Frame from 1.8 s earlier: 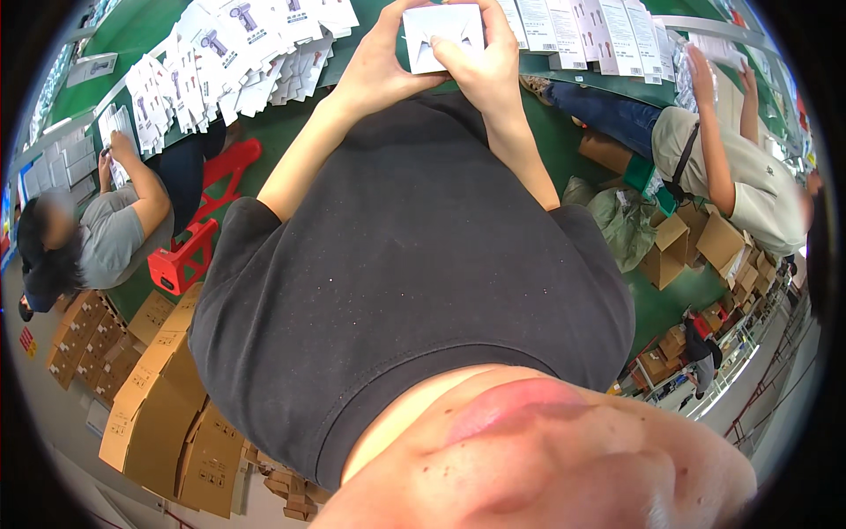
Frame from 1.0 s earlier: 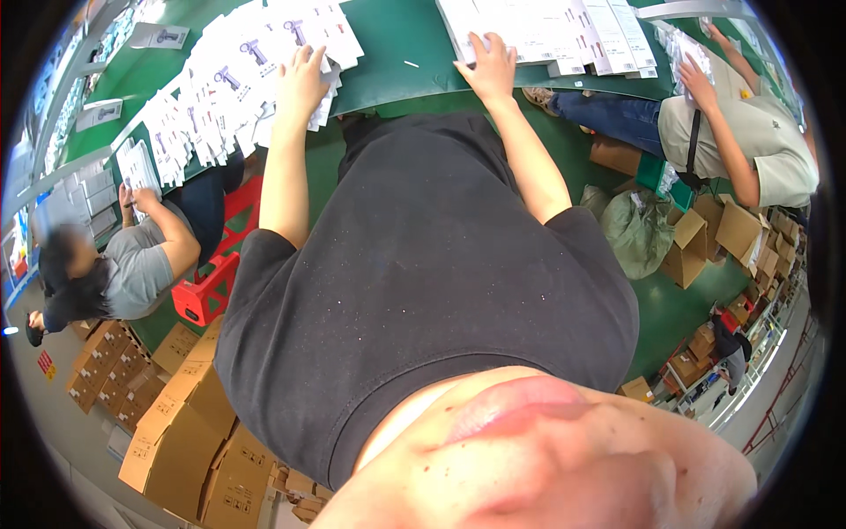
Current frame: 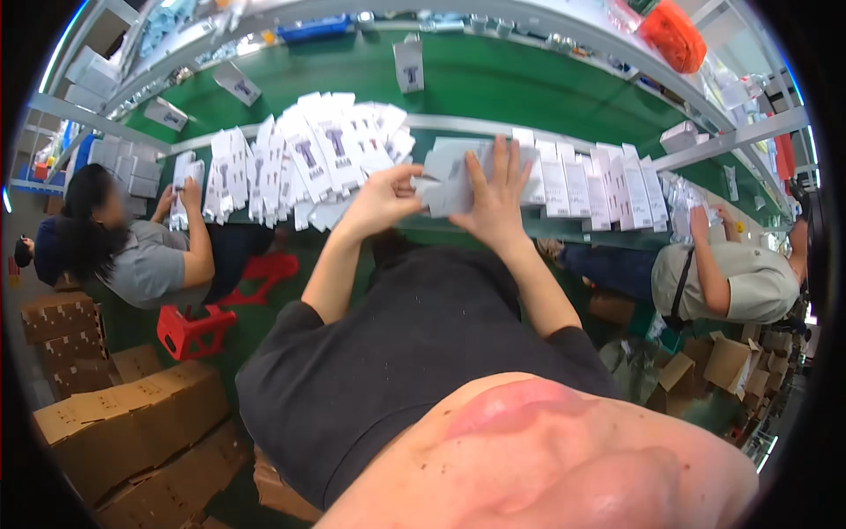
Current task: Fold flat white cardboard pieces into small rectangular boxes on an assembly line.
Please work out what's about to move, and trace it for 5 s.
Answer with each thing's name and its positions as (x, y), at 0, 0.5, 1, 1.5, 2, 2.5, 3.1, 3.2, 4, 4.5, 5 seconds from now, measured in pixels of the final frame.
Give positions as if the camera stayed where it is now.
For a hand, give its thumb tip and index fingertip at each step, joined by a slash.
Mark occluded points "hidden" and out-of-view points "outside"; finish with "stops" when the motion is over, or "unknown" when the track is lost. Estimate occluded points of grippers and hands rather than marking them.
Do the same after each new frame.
white cardboard box: (469, 175) (461, 191) (471, 184) (470, 189) (481, 185) (472, 190) (475, 198) (489, 174) (533, 173) hidden hidden
white cardboard box: (341, 143) (341, 143) (341, 143) (341, 143) (341, 143) (341, 143) (341, 143) (341, 143) (379, 149) (466, 187) (467, 177)
left hand: (419, 204)/(428, 175) (440, 198)/(439, 143) (458, 165)/(470, 136) (461, 185)/(471, 156) (469, 191)/(485, 166) (464, 193)/(474, 164) (457, 213)/(463, 167) (441, 195)/(449, 158) (392, 180)/(398, 156) (427, 198)/(431, 169) (461, 199)/(468, 157)
right hand: (449, 213)/(464, 155) (456, 224)/(478, 158) (479, 175)/(488, 143) (478, 184)/(479, 151) (488, 193)/(491, 154) (479, 190)/(478, 155) (468, 220)/(493, 179) (499, 204)/(521, 175) (469, 211)/(484, 183) (429, 220)/(449, 157) (471, 190)/(477, 150)

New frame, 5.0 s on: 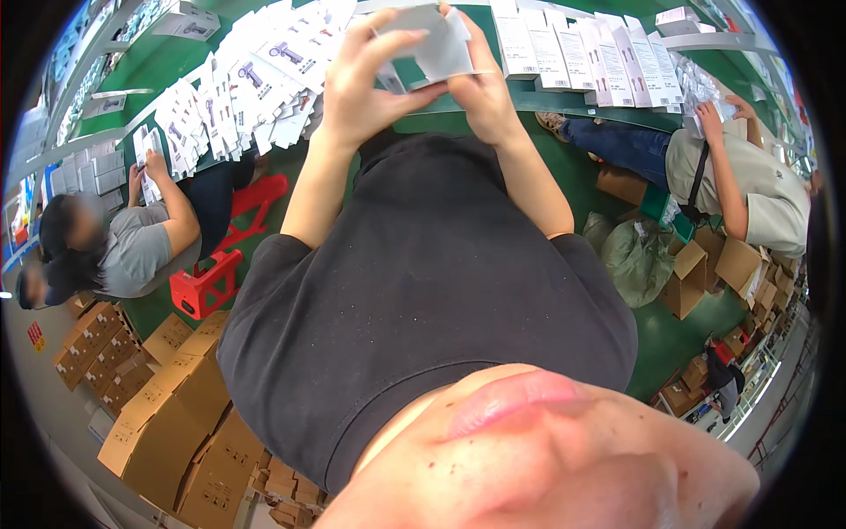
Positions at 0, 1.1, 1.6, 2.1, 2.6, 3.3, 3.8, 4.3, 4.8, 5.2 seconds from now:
white cardboard box: (426, 53) (438, 66) (442, 75) hidden hidden hidden hidden hidden hidden hidden
white cardboard box: (296, 50) (296, 50) (296, 50) (296, 52) outside (432, 60) (448, 63) (461, 61) (472, 80) (461, 68)
left hand: (424, 81)/(421, 29) (428, 71)/(440, 48) (428, 84)/(424, 41) (337, 91)/(329, 55) (342, 36)/(346, 6) (410, 53)/(407, 39) (464, 60)/(464, 16) (472, 59)/(478, 23) (452, 82)/(466, 54) (436, 79)/(447, 53)
right hand: (436, 68)/(437, 20) (452, 66)/(441, 27) (442, 88)/(449, 47) (572, 96)/(575, 87) (461, 85)/(473, 47) (447, 102)/(448, 33) (480, 45)/(469, 12) (488, 52)/(483, 26) (479, 72)/(474, 43) (446, 75)/(451, 40)

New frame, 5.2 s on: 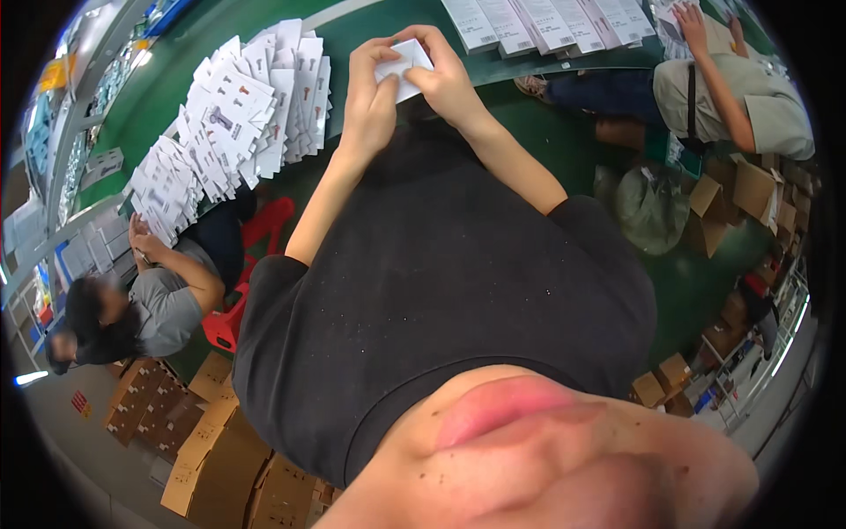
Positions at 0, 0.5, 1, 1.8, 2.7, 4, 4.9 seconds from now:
white cardboard box: (403, 70) (388, 58) (510, 10) hidden hidden hidden hidden
white cardboard box: (231, 112) (231, 112) (242, 108) (411, 12) (402, 60) (392, 76) hidden
left hand: (392, 81)/(396, 53) (383, 98)/(378, 63) (289, 128)/(248, 116) (374, 77)/(377, 43) (404, 68)/(385, 19) (418, 109)/(385, 55) (298, 130)/(248, 113)
right hand: (403, 73)/(399, 37) (420, 100)/(413, 48) (495, 53)/(514, 25) (390, 62)/outside (416, 54)/(407, 11) (409, 68)/(402, 40) (396, 101)/(388, 73)

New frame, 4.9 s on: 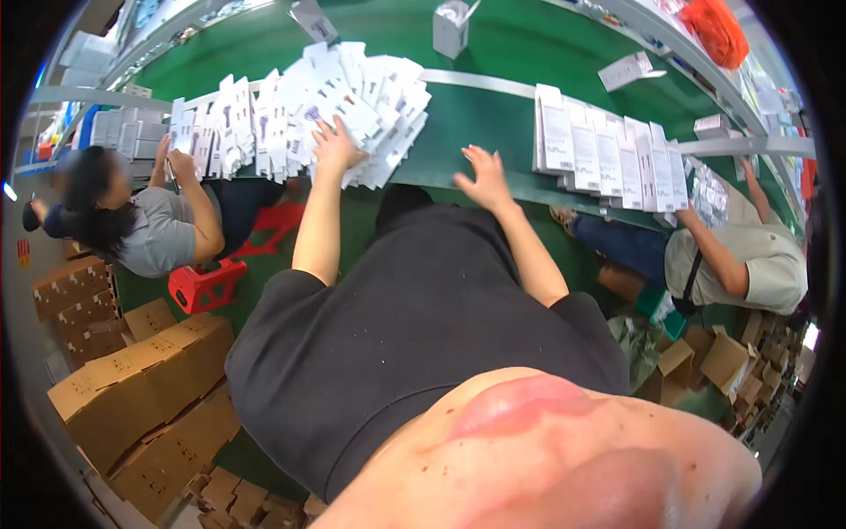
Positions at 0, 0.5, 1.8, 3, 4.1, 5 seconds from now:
white cardboard box: (337, 112) (337, 112) (337, 112) (329, 112) (423, 102) (400, 101)
right hand: (457, 178)/(462, 151) (439, 197)/(445, 155) unknown

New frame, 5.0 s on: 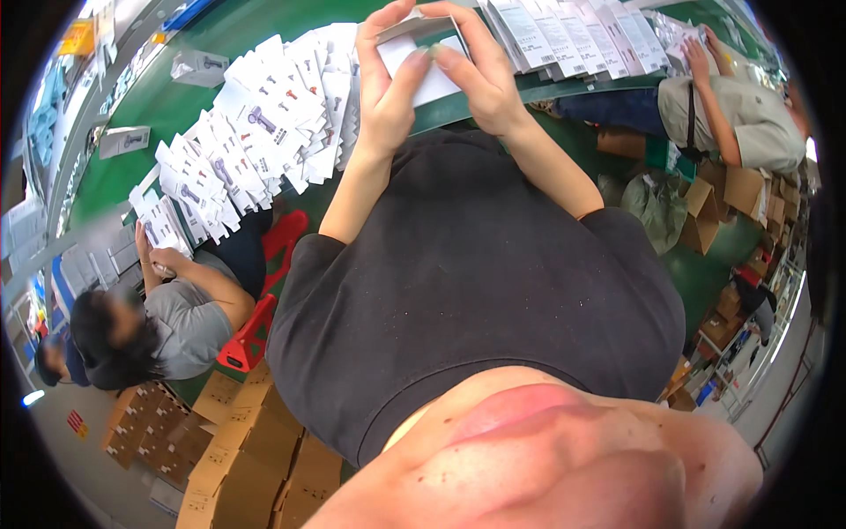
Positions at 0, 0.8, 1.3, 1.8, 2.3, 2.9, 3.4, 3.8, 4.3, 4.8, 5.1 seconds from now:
white cardboard box: (423, 60) (449, 96) (450, 108) (532, 19) hidden hidden hidden hidden hidden hidden hidden
white cardboard box: (275, 110) (275, 110) (275, 110) (275, 110) (285, 117) (411, 95) (431, 122) (471, 142) (488, 97) (489, 96) (480, 104)
left hand: (400, 68)/(379, 15) (443, 94)/(440, 74) (450, 114)/(430, 69) (349, 112)/(301, 82) (325, 142)/(307, 116) (427, 109)/(416, 74) (415, 115)/(406, 70) (460, 104)/(444, 51) (476, 68)/(475, 35) (479, 84)/(490, 66) (483, 110)/(470, 67)
right hand: (440, 51)/(427, 19) (453, 79)/(435, 54) (460, 89)/(449, 51) (549, 60)/(569, 39) (552, 58)/(561, 39) (436, 112)/(413, 41) (453, 132)/(423, 60) (480, 101)/(491, 35) (499, 70)/(489, 42) (497, 75)/(489, 42) (496, 76)/(491, 41)

